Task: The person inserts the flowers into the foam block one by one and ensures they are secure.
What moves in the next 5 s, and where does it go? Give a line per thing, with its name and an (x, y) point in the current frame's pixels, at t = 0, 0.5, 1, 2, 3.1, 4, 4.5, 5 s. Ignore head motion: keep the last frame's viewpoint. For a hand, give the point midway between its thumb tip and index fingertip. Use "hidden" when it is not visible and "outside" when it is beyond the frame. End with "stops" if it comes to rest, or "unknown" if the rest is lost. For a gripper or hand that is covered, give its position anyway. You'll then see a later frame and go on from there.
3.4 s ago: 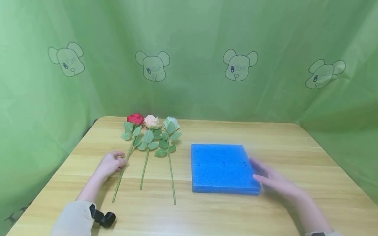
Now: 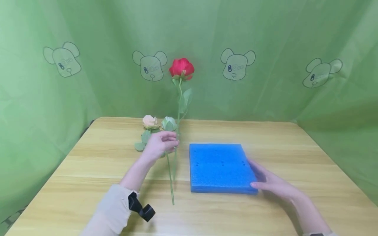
red artificial rose: (179, 114) (196, 108) (209, 107) (246, 106) (264, 109) (264, 115) (263, 119) (262, 121)
left hand: (187, 139) (204, 134) (217, 134) (250, 135) (261, 137) (260, 141) (259, 144) (259, 146)

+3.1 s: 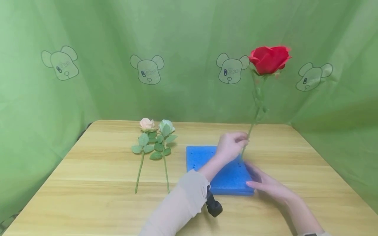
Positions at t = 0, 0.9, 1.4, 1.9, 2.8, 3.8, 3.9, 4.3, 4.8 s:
red artificial rose: (258, 111) (258, 117) (257, 121) (257, 123) stops
left hand: (256, 138) (255, 142) (254, 145) (254, 147) (254, 148) (249, 146) (247, 145) (232, 142) (212, 143)

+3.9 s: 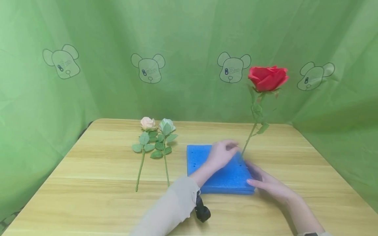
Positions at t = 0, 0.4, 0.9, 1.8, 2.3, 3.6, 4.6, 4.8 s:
left hand: (247, 144) (233, 141) (213, 142) (183, 146) (166, 147) (153, 156) (157, 161) (157, 163)

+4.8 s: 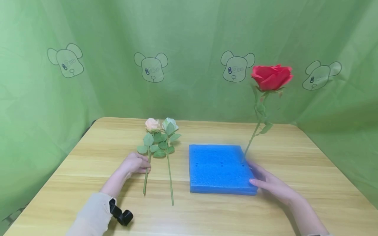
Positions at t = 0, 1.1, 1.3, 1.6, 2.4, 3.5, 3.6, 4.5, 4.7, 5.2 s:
pale pink artificial rose: (150, 151) (151, 140) (155, 135) (161, 129) (182, 121) (212, 117) (214, 118) (227, 121) (228, 123) (230, 125)
left hand: (160, 162) (161, 152) (164, 148) (171, 143) (190, 138) (218, 138) (220, 139) (233, 141) (235, 140) (237, 141)

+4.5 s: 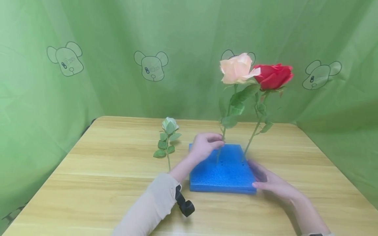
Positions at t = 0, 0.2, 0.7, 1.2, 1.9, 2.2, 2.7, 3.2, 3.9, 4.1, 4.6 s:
pale pink artificial rose: (227, 121) (228, 122) (230, 125) (230, 127) (230, 132) stops
left hand: (233, 140) (235, 139) (237, 140) (236, 143) (236, 148) (236, 149) (234, 149) (225, 150) (190, 143) (182, 144) (176, 154)

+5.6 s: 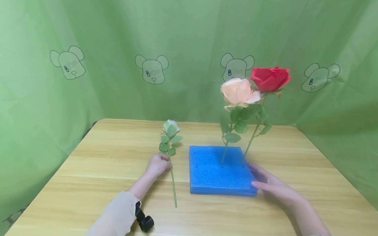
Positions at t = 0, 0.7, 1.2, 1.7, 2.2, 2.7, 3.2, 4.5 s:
pale green artificial rose: (169, 155) (172, 155) (171, 150) (172, 147) (172, 138) (177, 124) (184, 115) (200, 114)
left hand: (180, 162) (181, 162) (181, 159) (183, 156) (183, 149) (188, 138) (194, 131) (210, 133)

